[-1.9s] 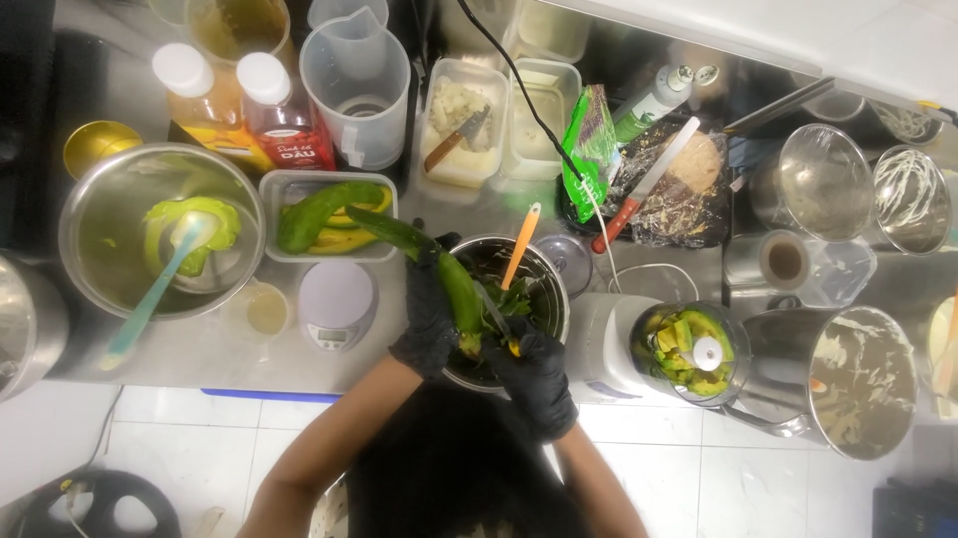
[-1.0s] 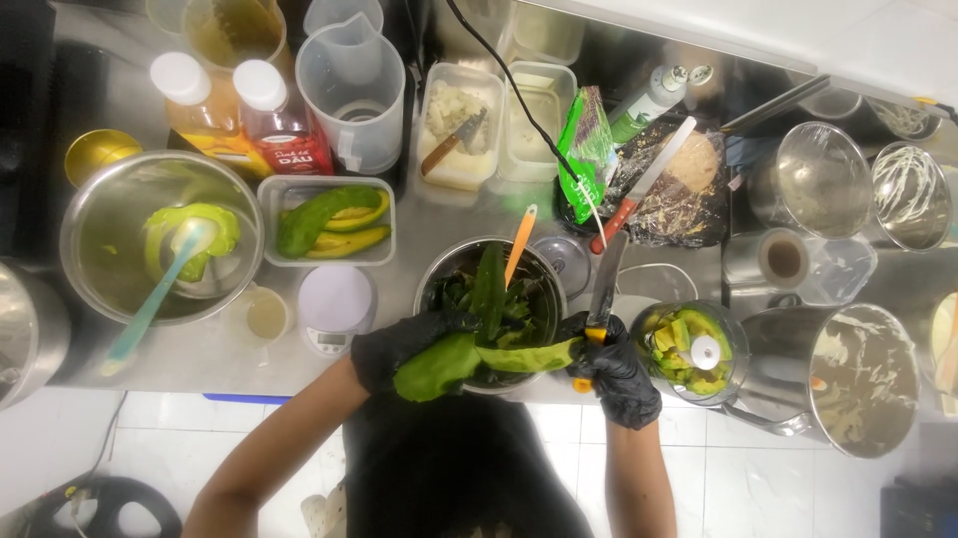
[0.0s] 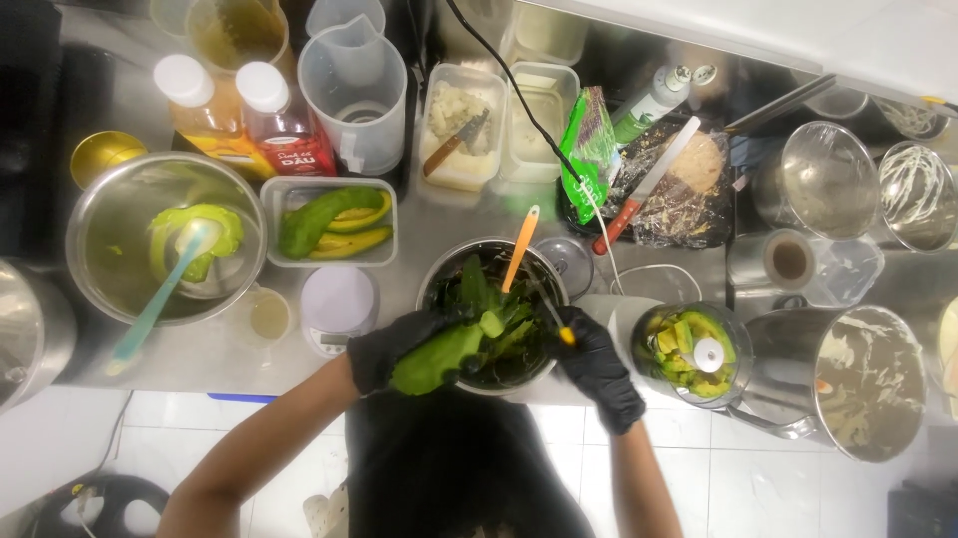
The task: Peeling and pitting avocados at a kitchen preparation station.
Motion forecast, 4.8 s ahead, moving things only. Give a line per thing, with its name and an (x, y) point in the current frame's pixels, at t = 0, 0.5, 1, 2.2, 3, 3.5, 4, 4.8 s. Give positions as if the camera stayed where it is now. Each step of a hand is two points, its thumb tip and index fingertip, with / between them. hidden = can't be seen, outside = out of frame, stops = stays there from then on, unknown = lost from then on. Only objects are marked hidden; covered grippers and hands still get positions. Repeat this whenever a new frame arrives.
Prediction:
yellow-handled knife: (554, 314) (490, 331) (591, 315) (576, 286) (565, 289) (564, 281) (571, 276) (544, 284)
long avocado half: (439, 357) (439, 372) (424, 382) (502, 302) (510, 296) (513, 292) (514, 291) (502, 287)
left hand: (458, 316)/(481, 329) (450, 329)/(479, 339) (443, 343)/(463, 354) (494, 337)/(483, 277) (502, 327)/(490, 280) (495, 333)/(494, 282) (515, 332)/(500, 281) (502, 326)/(484, 277)
right hand: (542, 344)/(538, 316) (505, 359)/(503, 337) (582, 326)/(581, 303) (538, 307)/(544, 282) (537, 317)/(543, 297) (536, 300)/(533, 289) (543, 293)/(543, 285) (518, 305)/(525, 284)

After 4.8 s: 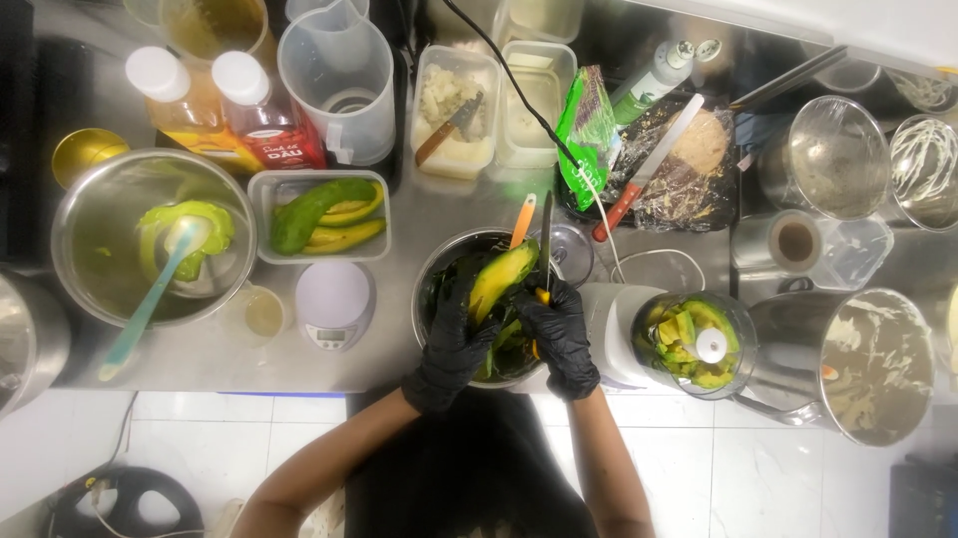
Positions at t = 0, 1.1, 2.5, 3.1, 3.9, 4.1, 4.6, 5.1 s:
yellow-handled knife: (543, 275) (557, 269) (553, 269) (569, 277) (571, 278) (579, 280) (592, 277) (632, 287)
long avocado half: (500, 279) (476, 327) (477, 319) (480, 325) (466, 331) (464, 327) (464, 323) (435, 304)
wide avocado peel strip: hidden hidden hidden hidden (506, 299) (511, 297) (517, 295) (549, 291)
left hand: (501, 318)/(482, 270) (493, 316)/(507, 268) (480, 321)/(502, 296) (486, 340)/(502, 295) (481, 330)/(486, 263) (484, 320)/(485, 253) (472, 296)/(494, 255) (410, 256)/(466, 238)
right hand: (517, 297)/(524, 275) (531, 300)/(531, 281) (529, 288)/(529, 283) (540, 312)/(547, 286) (535, 297)/(534, 293) (538, 292)/(537, 292) (552, 289)/(548, 288) (589, 292)/(589, 287)

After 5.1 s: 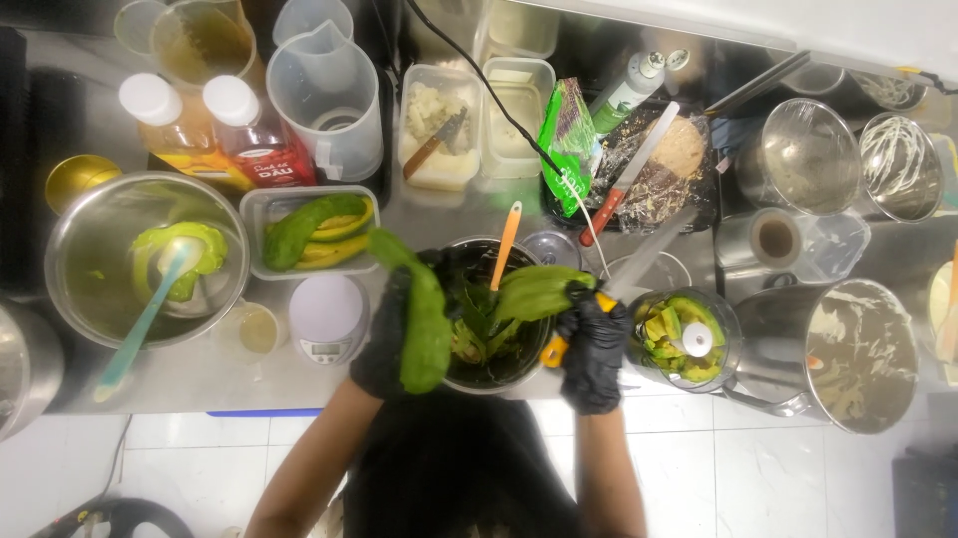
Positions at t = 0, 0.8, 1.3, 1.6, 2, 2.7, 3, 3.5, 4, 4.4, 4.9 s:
yellow-handled knife: (620, 284) (469, 310) (460, 317) (464, 312) (509, 326) (505, 338) (506, 336) (497, 330) (491, 336) stops
long avocado half: (425, 308) (447, 315) (446, 317) (445, 319) (445, 318) (332, 235) (323, 228) (316, 234) stops
left hand: (398, 262)/(453, 242) (444, 308)/(450, 261) (431, 283)/(470, 266) (433, 283)/(469, 267) (437, 272)/(482, 266) (363, 251)/(363, 217) (322, 227)/(339, 200) (305, 223)/(302, 209) (337, 230)/(325, 229) (334, 227)/(325, 225) (344, 228)/(332, 226)
right hand: (578, 291)/(578, 286) (492, 342)/(483, 303) (484, 356)/(471, 315) (476, 354)/(472, 313) (516, 331)/(510, 316) (497, 359)/(493, 347) (496, 360)/(492, 342) (499, 363)/(498, 338) (494, 371)/(493, 331) (495, 371)/(494, 336) (500, 360)/(494, 337)

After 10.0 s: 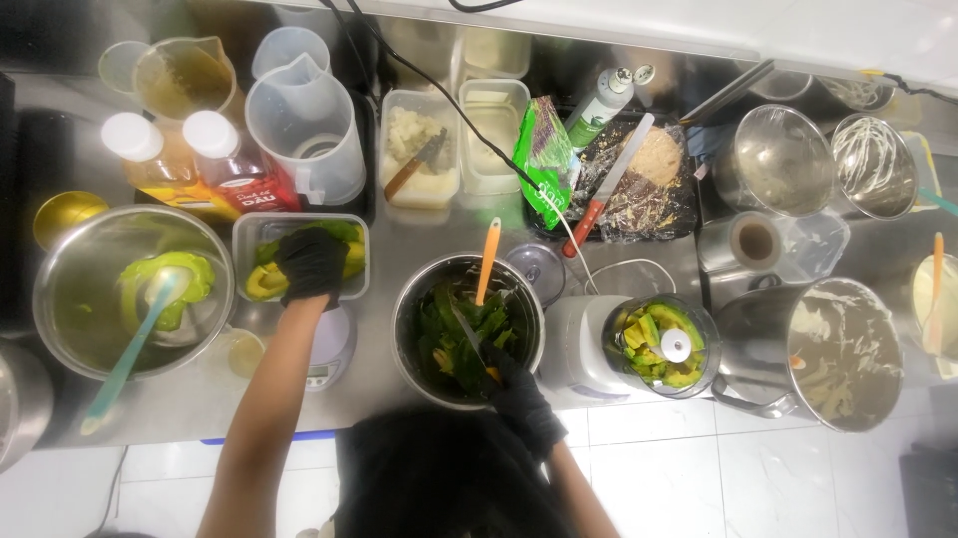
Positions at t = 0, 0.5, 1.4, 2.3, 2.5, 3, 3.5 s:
left hand: (338, 244)/(328, 245) (321, 241)/(305, 243) (322, 243)/(305, 243) (314, 241)/(297, 236) (318, 241)/(299, 235) (323, 246)/(309, 238) (327, 240)/(315, 241)
right hand: (494, 361)/(483, 347) (498, 354)/(483, 344) (484, 383)/(486, 351) (489, 371)/(484, 351) (497, 355)/(483, 350) (491, 368)/(484, 351) (494, 368)/(486, 353)

